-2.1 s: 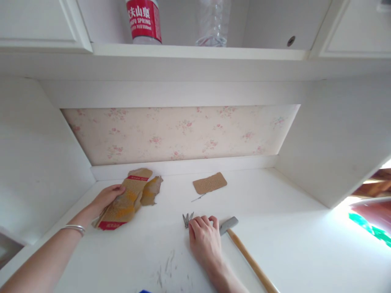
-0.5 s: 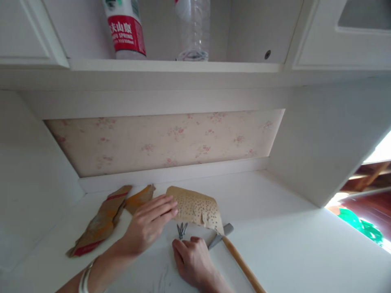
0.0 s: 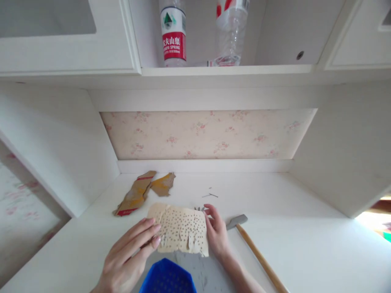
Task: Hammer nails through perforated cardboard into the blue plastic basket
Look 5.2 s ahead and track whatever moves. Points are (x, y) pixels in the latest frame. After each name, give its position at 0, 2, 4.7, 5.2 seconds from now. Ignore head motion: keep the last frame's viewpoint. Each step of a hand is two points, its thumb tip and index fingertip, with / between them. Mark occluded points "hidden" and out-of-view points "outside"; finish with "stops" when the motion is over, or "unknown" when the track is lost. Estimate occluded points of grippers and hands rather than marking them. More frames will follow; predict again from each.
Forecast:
perforated cardboard sheet: (180, 230) (179, 260) (175, 254) (172, 254)
left hand: (151, 240)/(162, 240) (164, 284)/(139, 258) unknown
right hand: (205, 214)/(201, 208) (199, 223)/(196, 239) (209, 221)/(207, 239) (210, 235)/(212, 247)

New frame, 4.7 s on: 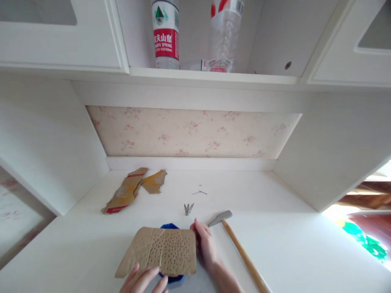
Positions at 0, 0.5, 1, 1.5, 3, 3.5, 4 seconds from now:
perforated cardboard sheet: (161, 251) (159, 253) (159, 248) (161, 244) (168, 235) (167, 233) (165, 230)
right hand: (196, 218)/(193, 235) (197, 230)/(197, 241) (188, 219)/(187, 213) (191, 218)/(189, 213) (196, 227)/(193, 232) (197, 228)/(193, 234) (197, 233)/(192, 223)

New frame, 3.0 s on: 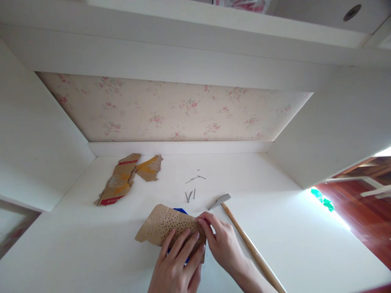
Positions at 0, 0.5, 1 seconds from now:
left hand: (201, 261)/(206, 247) (203, 265)/(205, 246) (200, 228)/(198, 218)
right hand: (202, 221)/(199, 225) (203, 222)/(199, 227) (203, 225)/(197, 217)

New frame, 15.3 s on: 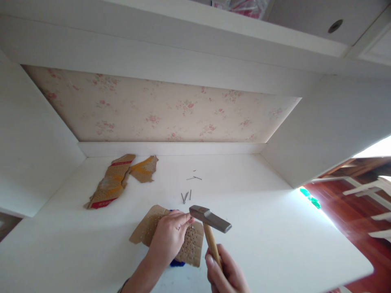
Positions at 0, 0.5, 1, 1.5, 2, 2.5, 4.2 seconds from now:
left hand: (192, 218)/(195, 228) (191, 218)/(196, 227) (192, 218)/(194, 229) (192, 218)/(196, 227) (190, 219)/(194, 229) (191, 220)/(195, 228) (193, 224)/(191, 205)

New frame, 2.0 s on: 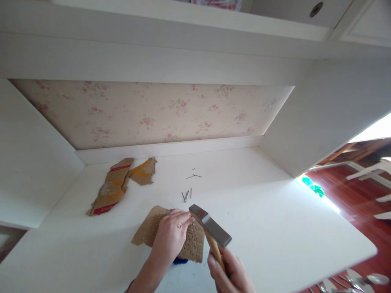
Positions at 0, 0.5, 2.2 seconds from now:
left hand: (190, 217)/(194, 227) (190, 218)/(195, 226) (193, 222)/(190, 203)

